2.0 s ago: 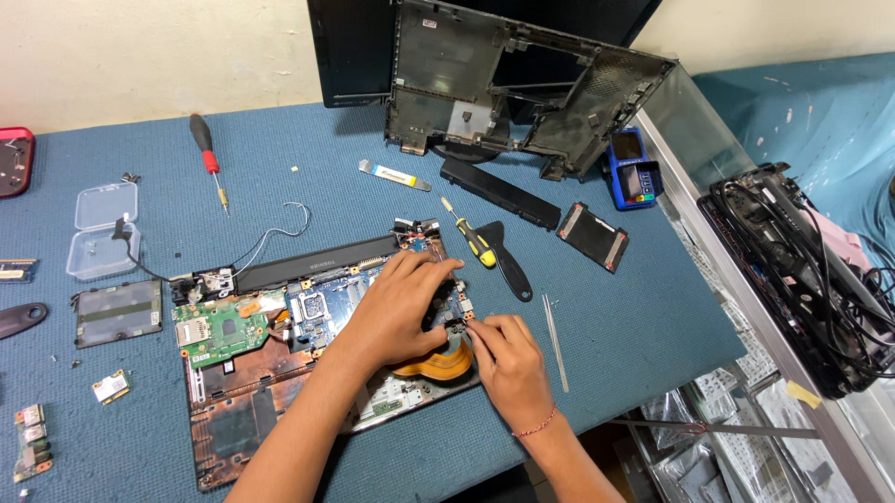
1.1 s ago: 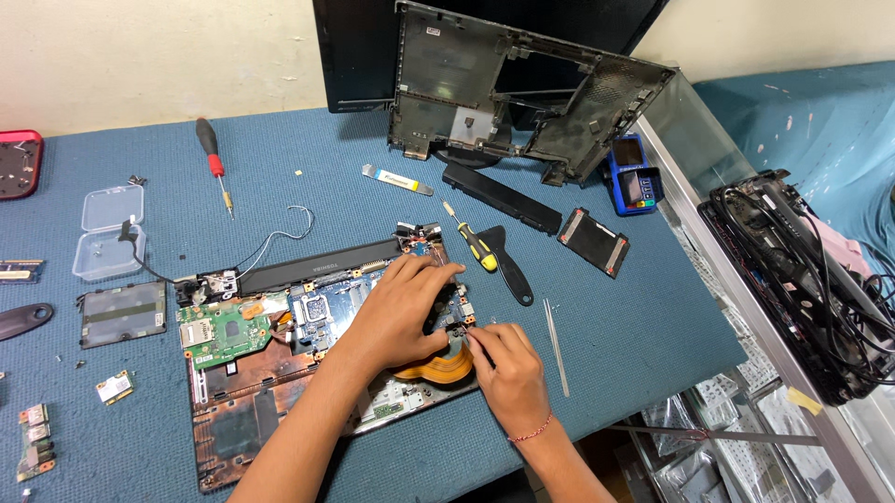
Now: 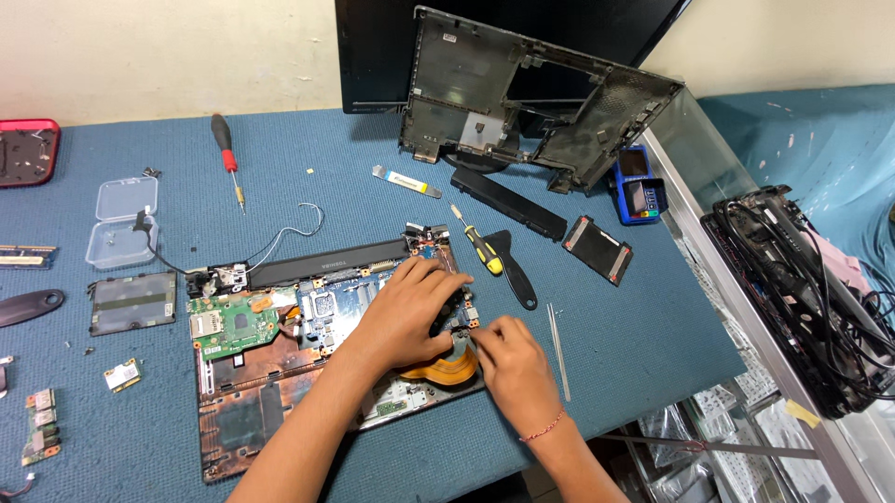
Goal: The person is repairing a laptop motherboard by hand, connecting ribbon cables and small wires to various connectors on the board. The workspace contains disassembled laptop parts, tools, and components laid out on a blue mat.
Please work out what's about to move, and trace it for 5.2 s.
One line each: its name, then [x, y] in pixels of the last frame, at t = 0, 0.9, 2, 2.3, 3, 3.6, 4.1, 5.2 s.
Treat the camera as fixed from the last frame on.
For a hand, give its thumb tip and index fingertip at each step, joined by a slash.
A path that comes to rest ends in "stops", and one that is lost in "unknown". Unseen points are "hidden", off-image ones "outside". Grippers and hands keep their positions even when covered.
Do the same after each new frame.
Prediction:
blue laptop motherboard: [355, 299] [358, 298] [385, 300] [346, 301] [316, 299] [162, 361] stops
green card reader circuit board: [234, 326] [234, 326] [254, 324] [251, 324] [231, 323] [225, 321] [230, 321] [232, 320]
wide curved orange ribbon cable: [445, 372] [449, 370] [423, 356] stops
left hand: [444, 333]/[468, 279] [444, 333]/[466, 284] [276, 351]/[260, 288] [262, 346]/[247, 294] [234, 360]/[193, 279] [209, 370]/[164, 279] [214, 370]/[166, 278] [216, 353]/[189, 310]
right hand: [477, 344]/[473, 335] [482, 344]/[474, 334] [466, 327]/[469, 291] [326, 351]/[312, 275] [295, 343]/[274, 278] [264, 344]/[254, 292] stops

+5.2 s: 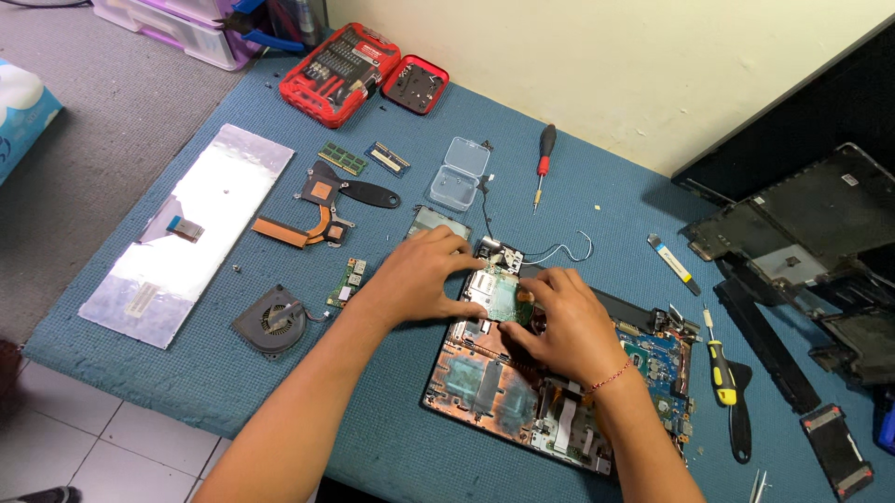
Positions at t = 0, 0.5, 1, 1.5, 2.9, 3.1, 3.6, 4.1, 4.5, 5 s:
green card reader circuit board: [495, 295] [494, 295] [498, 297] [499, 297] [492, 297] [489, 297] [487, 295] [500, 298] [508, 302] [515, 303]
left hand: [482, 315]/[478, 269] [484, 321]/[484, 272] [485, 321]/[481, 270] [484, 322]/[479, 274] [490, 323]/[486, 275] [489, 323]/[485, 274] [498, 324]/[485, 270] [497, 310]/[495, 276] [500, 322]/[502, 283] [521, 329]/[506, 279]
right hand: [509, 327]/[522, 287] [508, 327]/[519, 287] [507, 329]/[524, 287] [539, 254]/[539, 248] [511, 282]/[511, 274] [507, 267]/[508, 265] [504, 282]/[505, 269] [526, 314]/[528, 291] [550, 347]/[564, 304] [549, 346]/[563, 300]

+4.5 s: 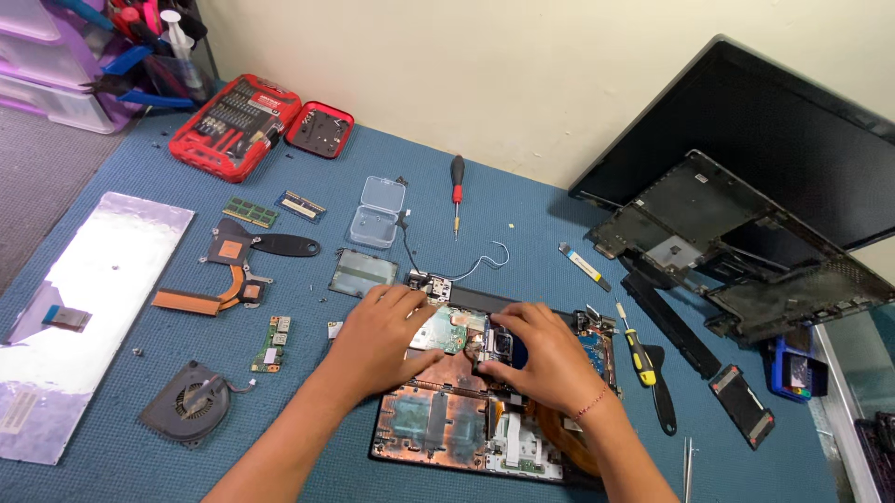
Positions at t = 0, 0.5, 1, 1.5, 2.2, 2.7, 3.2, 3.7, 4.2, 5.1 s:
blue laptop motherboard: [580, 349] [580, 349] [580, 349] [580, 349] [580, 349] [580, 349] [580, 349] [580, 349] [541, 365] [537, 364]
green card reader circuit board: [441, 330] [448, 330] [455, 336] [453, 333] [452, 337] [453, 333] [451, 333] [449, 336] [457, 334] [464, 335]
left hand: [436, 352]/[432, 313] [457, 354]/[435, 308] [462, 359]/[443, 319] [463, 355]/[441, 318] [461, 355]/[443, 322] [459, 348]/[445, 320] [456, 349]/[445, 321] [453, 350]/[443, 321] [468, 353]/[466, 331] [467, 345]/[476, 313]
right hand: [487, 366]/[493, 322] [486, 365]/[492, 318] [487, 367]/[503, 320] [489, 362]/[502, 318] [461, 364]/[484, 319] [471, 361]/[485, 319] [484, 329]/[483, 313] [597, 223]/[670, 167] [522, 329]/[516, 310] [518, 328]/[513, 320]

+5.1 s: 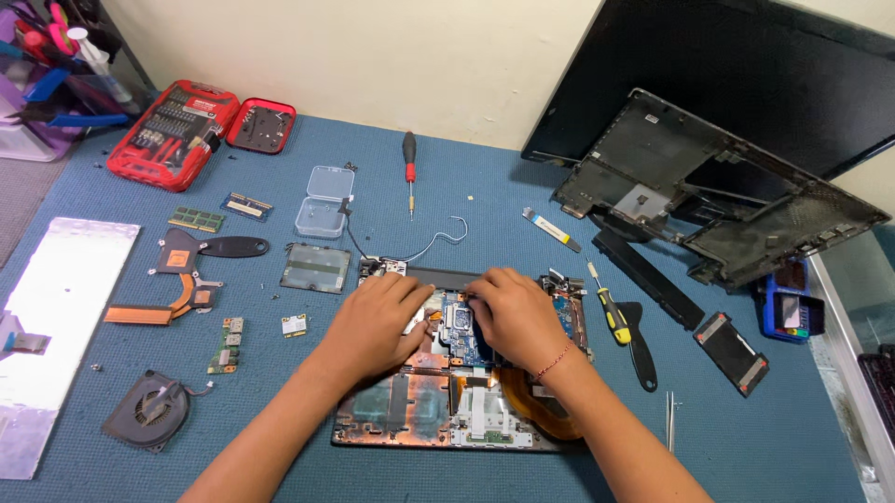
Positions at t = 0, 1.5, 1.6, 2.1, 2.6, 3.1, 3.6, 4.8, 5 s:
blue laptop motherboard: [496, 335] [535, 329] [537, 329] [532, 324] [532, 324] [513, 331] [511, 333] [497, 321] [495, 319]
green card reader circuit board: [417, 316] [411, 316] [410, 312] [365, 286] stops
left hand: [422, 325]/[428, 292] [418, 330]/[430, 284] [414, 320]/[425, 281] [408, 286]/[421, 272] [428, 340]/[431, 328] [431, 333]/[424, 329] [425, 317]/[419, 314] [429, 324]/[424, 314] [424, 329]/[420, 321]
right hand: [476, 302]/[471, 294] [457, 341]/[458, 316] [457, 332]/[459, 309] [442, 293]/[437, 289] [438, 294]/[438, 285] [475, 341]/[472, 329] [440, 344]/[437, 328] [447, 335]/[446, 321] [444, 337]/[444, 323]

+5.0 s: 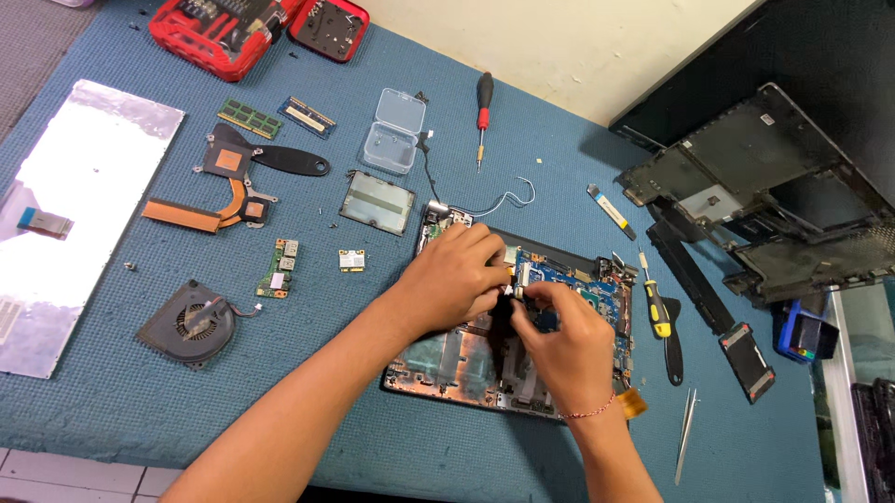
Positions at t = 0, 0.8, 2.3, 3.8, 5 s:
right hand: [519, 303]/[526, 290] [519, 301]/[529, 289] [519, 304]/[527, 293] [518, 308]/[542, 272] [516, 330]/[532, 251]

